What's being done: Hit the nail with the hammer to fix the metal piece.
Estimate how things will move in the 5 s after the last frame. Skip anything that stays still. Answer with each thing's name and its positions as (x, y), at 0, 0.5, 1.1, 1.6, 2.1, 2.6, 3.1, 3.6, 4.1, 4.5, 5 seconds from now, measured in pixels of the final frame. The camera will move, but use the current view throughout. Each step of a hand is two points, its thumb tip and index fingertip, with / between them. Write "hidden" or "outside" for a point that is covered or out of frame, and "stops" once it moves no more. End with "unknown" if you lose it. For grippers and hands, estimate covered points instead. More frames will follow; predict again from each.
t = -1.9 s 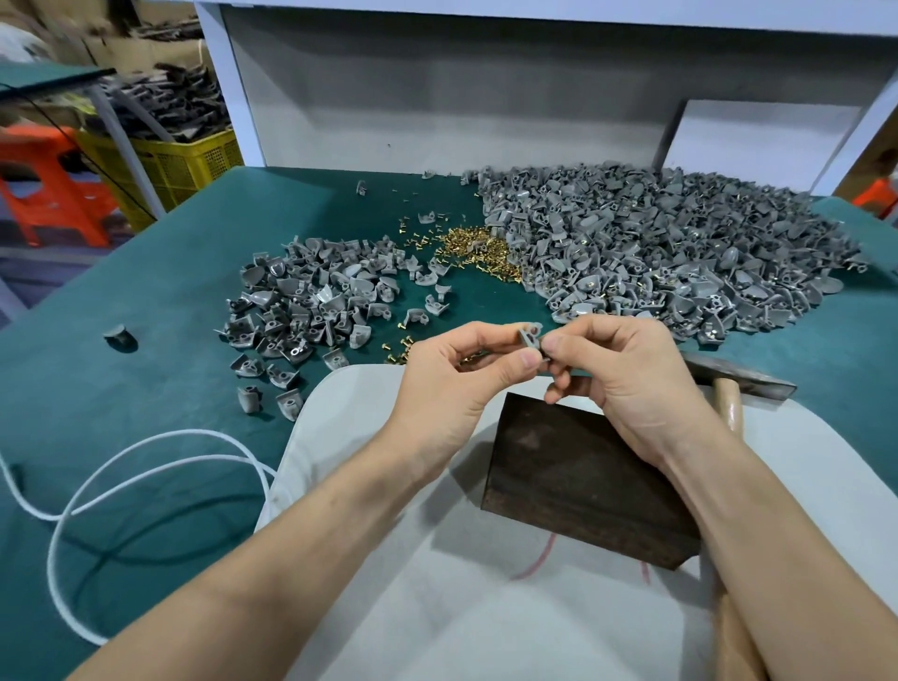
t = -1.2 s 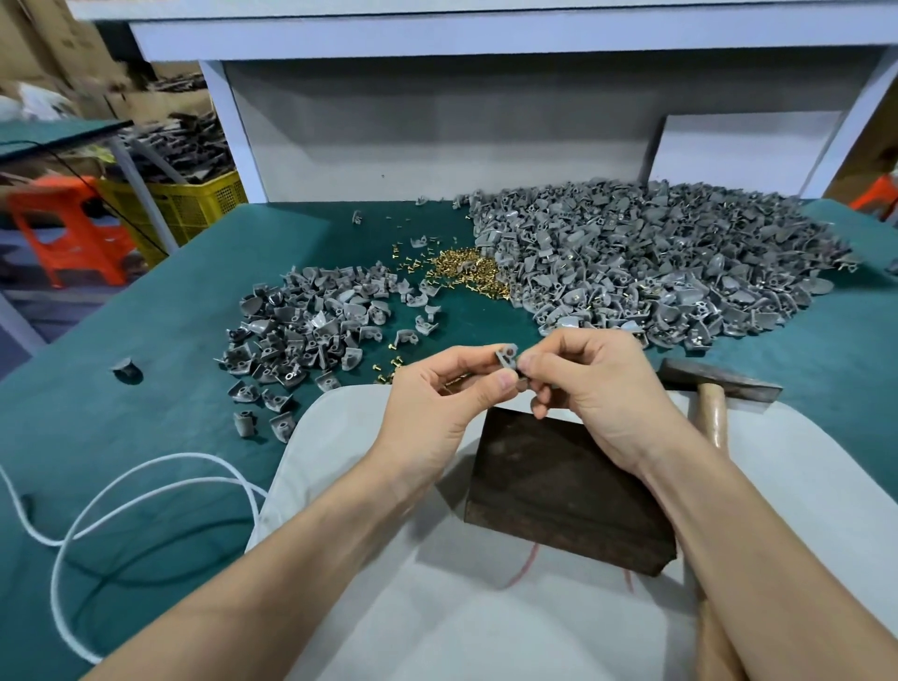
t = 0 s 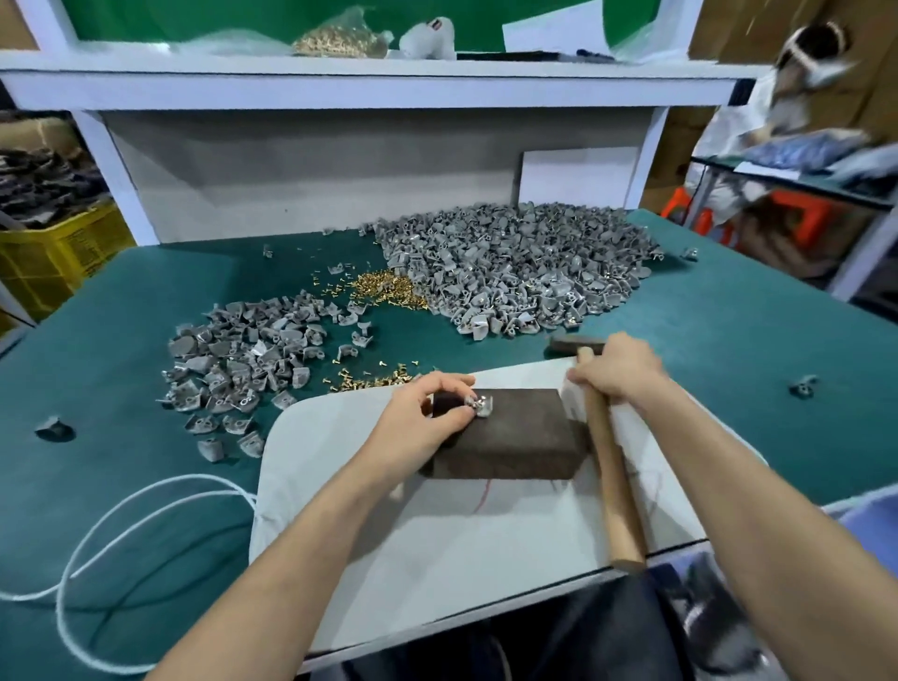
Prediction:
wooden-handled hammer: (605, 444) (668, 451) (619, 483) (620, 476) (614, 484) (613, 476) (631, 442) (625, 429) (588, 452) stops
right hand: (572, 371)/(599, 374) (552, 388)/(572, 403) (492, 365)/(527, 397) (494, 359)/(534, 394) (490, 365)/(523, 401) (493, 357)/(532, 399) (556, 331)/(564, 362) (575, 350)/(602, 363) (486, 383)/(477, 391) (475, 392)/(461, 391) (477, 390)/(472, 393)

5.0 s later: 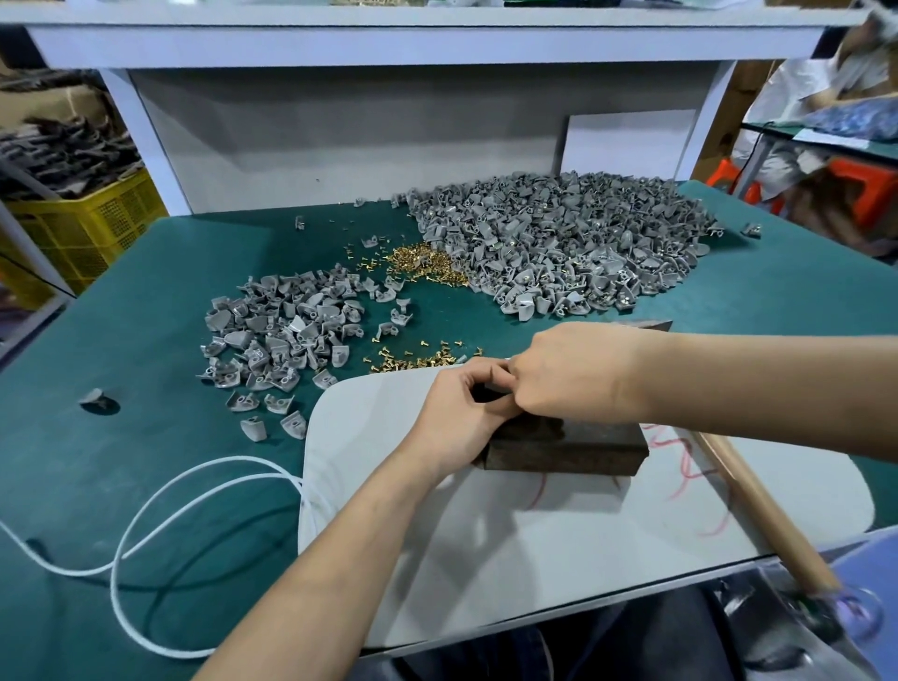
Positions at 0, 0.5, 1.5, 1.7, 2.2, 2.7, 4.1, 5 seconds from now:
wooden-handled hammer: (716, 447) (716, 447) (716, 447) (716, 447) (715, 445) (766, 419) (713, 433) (738, 429)
small grey metal piece: hidden hidden (542, 395) (543, 395) (540, 393) (562, 406) (545, 376) (545, 373)
small brass nail: hidden hidden hidden hidden (540, 389) (561, 400) (545, 371) (545, 371)
left hand: (525, 405)/(521, 401) (530, 401)/(525, 403) (531, 400)/(523, 400) (532, 398)/(526, 400) (530, 396)/(532, 393) (552, 406)/(554, 403) (530, 370)/(535, 367) (532, 372)/(535, 373)
right hand: (535, 376)/(527, 379) (538, 380)/(553, 383) (550, 372)/(556, 381) (541, 378)/(553, 382) (636, 375)/(679, 380) (668, 346)/(658, 335) (566, 321)/(607, 345) (614, 273)/(634, 306)

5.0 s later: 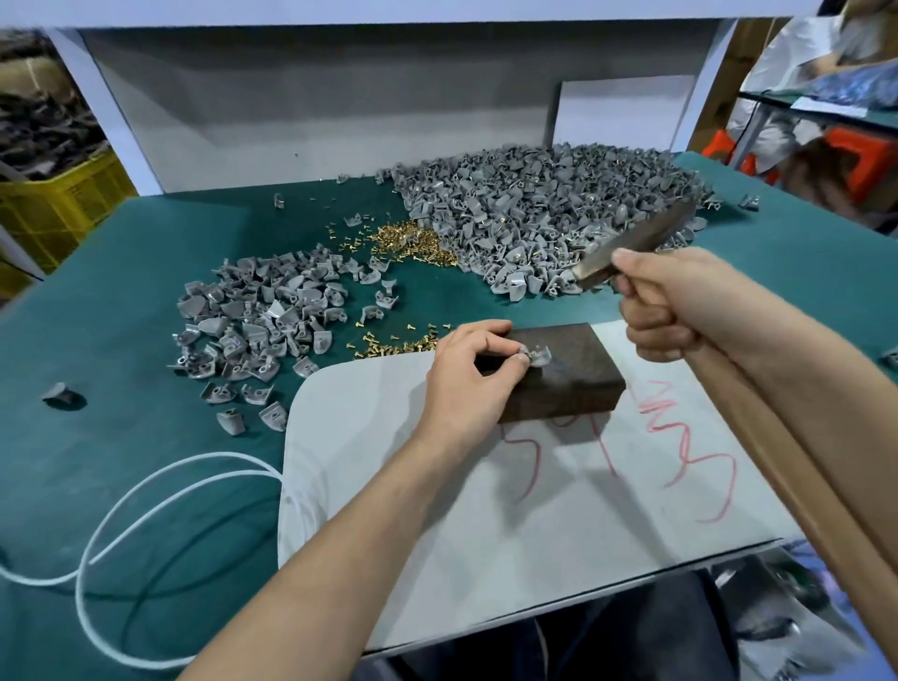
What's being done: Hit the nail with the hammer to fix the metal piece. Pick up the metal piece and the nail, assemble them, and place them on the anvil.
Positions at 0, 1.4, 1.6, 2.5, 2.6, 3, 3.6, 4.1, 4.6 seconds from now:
wooden-handled hammer: (744, 414) (653, 428) (649, 425) (647, 429) (647, 432) (674, 447) stops
small grey metal piece: hidden hidden hidden hidden hidden (539, 286) (542, 320) (546, 348) (553, 347)
left hand: (523, 356)/(527, 356) (442, 319)/(438, 299) (408, 318)/(423, 321) (387, 314)/(375, 313) (381, 312)/(373, 313) (536, 301)/(542, 289) (525, 329)/(541, 302) (543, 322)/(540, 295) (542, 348)/(543, 341)
right hand: (610, 249)/(632, 284) (637, 305)/(658, 314) (638, 307)/(655, 317) (641, 311)/(651, 321) (640, 311)/(651, 320) (560, 306)/(563, 280) (558, 325)/(552, 319) (541, 332)/(542, 319) (570, 319)/(574, 316)

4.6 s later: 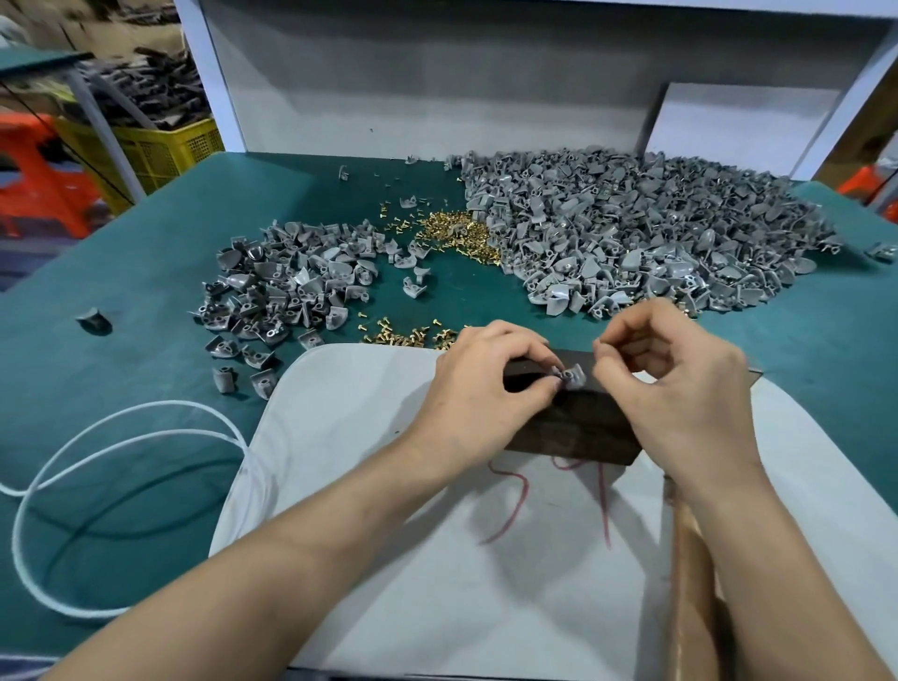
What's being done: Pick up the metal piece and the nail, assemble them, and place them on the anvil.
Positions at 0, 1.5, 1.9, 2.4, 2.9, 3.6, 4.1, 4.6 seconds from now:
small grey metal piece: (571, 376) (565, 364) stops
left hand: (558, 374)/(562, 366) (574, 384)/(563, 351) (572, 382)/(555, 357) (572, 384)/(555, 357) (572, 383)/(554, 363) (570, 379)/(558, 355) (562, 385)/(560, 353) (558, 383)/(562, 354)
right hand: (596, 348)/(601, 345) (567, 364)/(570, 367) (567, 367)/(571, 378) (560, 363)/(563, 368) (561, 366)/(568, 379) (564, 371)/(562, 369) (565, 377)/(565, 369) (570, 372)/(574, 377)

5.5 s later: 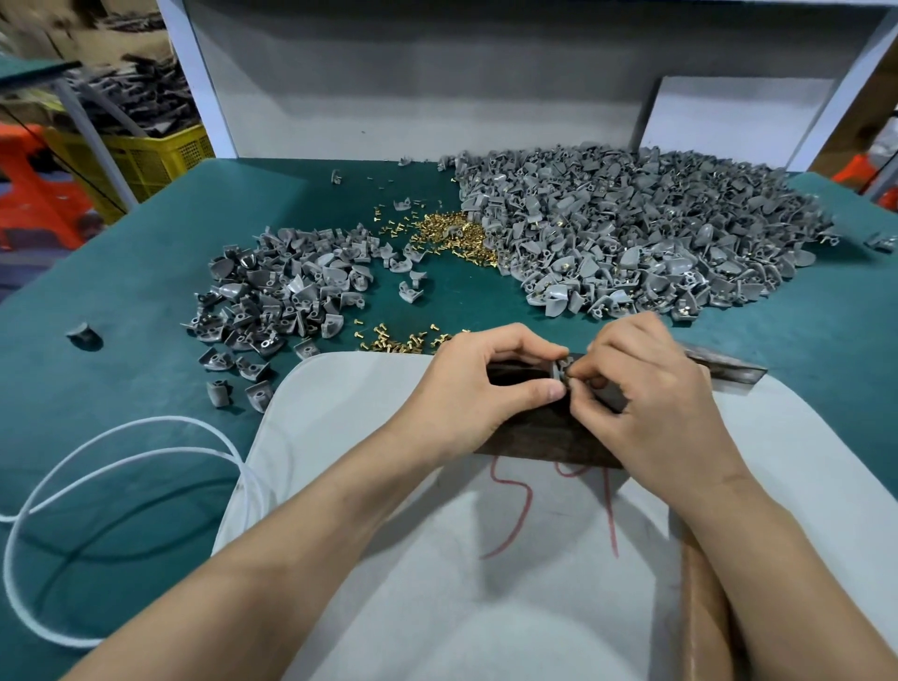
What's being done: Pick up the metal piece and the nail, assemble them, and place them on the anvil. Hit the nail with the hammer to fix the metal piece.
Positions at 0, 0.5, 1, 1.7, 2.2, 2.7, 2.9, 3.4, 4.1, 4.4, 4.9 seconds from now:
wooden-handled hammer: (695, 555) (695, 555) (695, 555) (704, 512) (777, 518) (811, 547) (797, 543) (799, 552) (777, 563) (809, 515) (785, 513)
small grey metal piece: (560, 369) (560, 368) (562, 367) (558, 380) (559, 385) (559, 384) (560, 383) (562, 384) (558, 388) (565, 381) (564, 389)
left hand: (558, 392)/(566, 360) (560, 390)/(563, 359) (565, 388)/(560, 355) (561, 389)/(558, 369) (543, 381)/(552, 377) (542, 381)/(543, 377) (542, 381)/(542, 379) (542, 383)/(542, 381) (541, 384)/(545, 382) (545, 381)/(552, 383) (543, 387)/(556, 377)
right hand: (578, 367)/(583, 376) (575, 369)/(581, 376) (594, 380)/(567, 377) (656, 376)/(719, 387) (666, 336)/(666, 360) (597, 336)/(647, 367) (587, 336)/(636, 367) (599, 321)/(636, 367) (595, 340)/(631, 384) (642, 314)/(665, 353) (605, 351)/(638, 384)

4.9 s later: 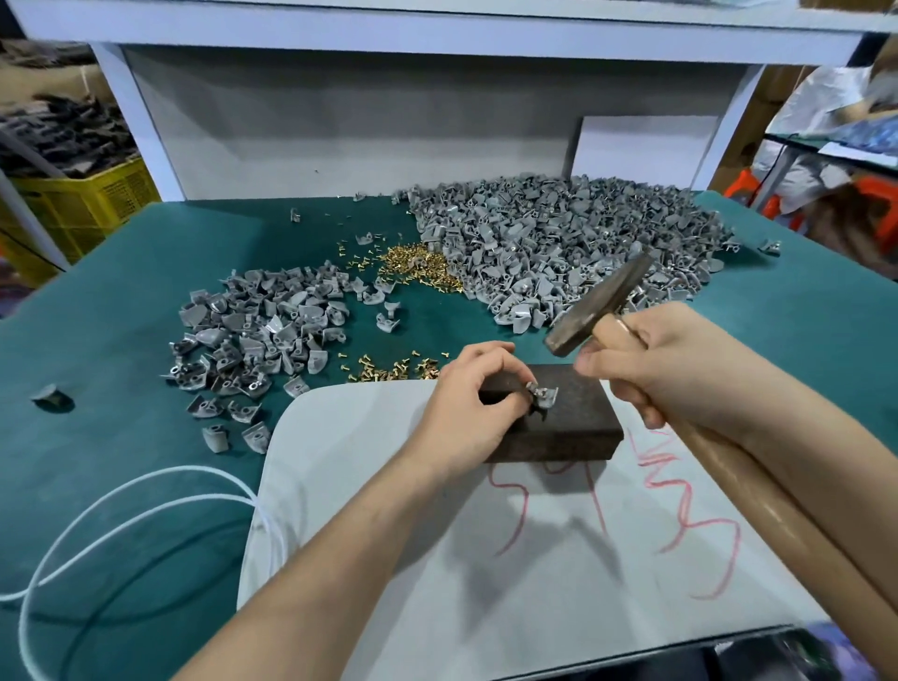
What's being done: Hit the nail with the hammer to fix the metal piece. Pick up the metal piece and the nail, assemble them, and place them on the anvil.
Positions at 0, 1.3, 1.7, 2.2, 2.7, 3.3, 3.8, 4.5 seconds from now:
wooden-handled hammer: (730, 470) (669, 473) (707, 439) (695, 440) (675, 457) (662, 461) (681, 503) (681, 503)
small grey metal piece: (543, 397) (545, 359) (494, 353) hidden hidden hidden hidden hidden
small brass nail: (542, 393) hidden (492, 349) hidden hidden hidden hidden hidden
small grey metal piece: hidden hidden hidden hidden hidden (393, 317) (436, 334) (525, 368)
left hand: (524, 398)/(536, 388) (536, 372)/(532, 363) (483, 348)/(491, 358) (458, 338)/(458, 325) (380, 311)/(390, 310) (378, 308)/(390, 303) (534, 364)/(545, 345) (523, 355)/(530, 332)
right hand: (575, 361)/(608, 386) (548, 352)/(573, 378) (651, 319)/(635, 340) (633, 322)/(640, 340) (618, 347)/(622, 377) (638, 341)/(651, 360) (552, 366)/(545, 361) (533, 377)/(539, 365)

